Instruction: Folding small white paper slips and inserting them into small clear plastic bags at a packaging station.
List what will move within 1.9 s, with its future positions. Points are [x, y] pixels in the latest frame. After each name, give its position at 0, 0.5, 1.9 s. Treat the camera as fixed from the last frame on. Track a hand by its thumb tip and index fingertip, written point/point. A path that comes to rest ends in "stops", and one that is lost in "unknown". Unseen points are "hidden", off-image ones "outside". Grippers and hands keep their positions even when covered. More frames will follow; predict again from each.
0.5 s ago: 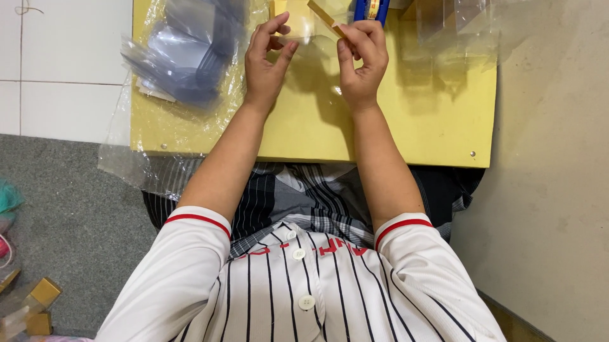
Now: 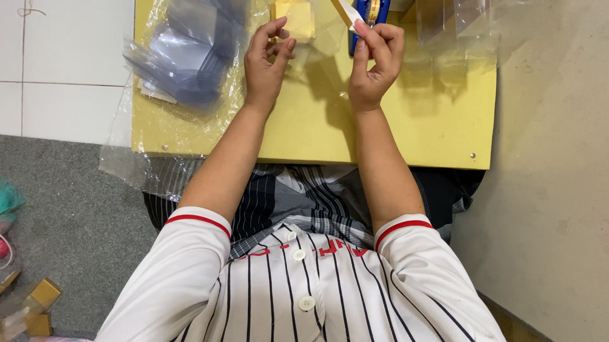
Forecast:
gold and white paper card: [350, 12] [343, 16] [324, 21]
left hand: [292, 41]/[284, 21] [299, 46]/[291, 24] [302, 47]/[297, 28]
right hand: [365, 39]/[358, 24] [345, 37]/[343, 39] [353, 28]/[341, 14]

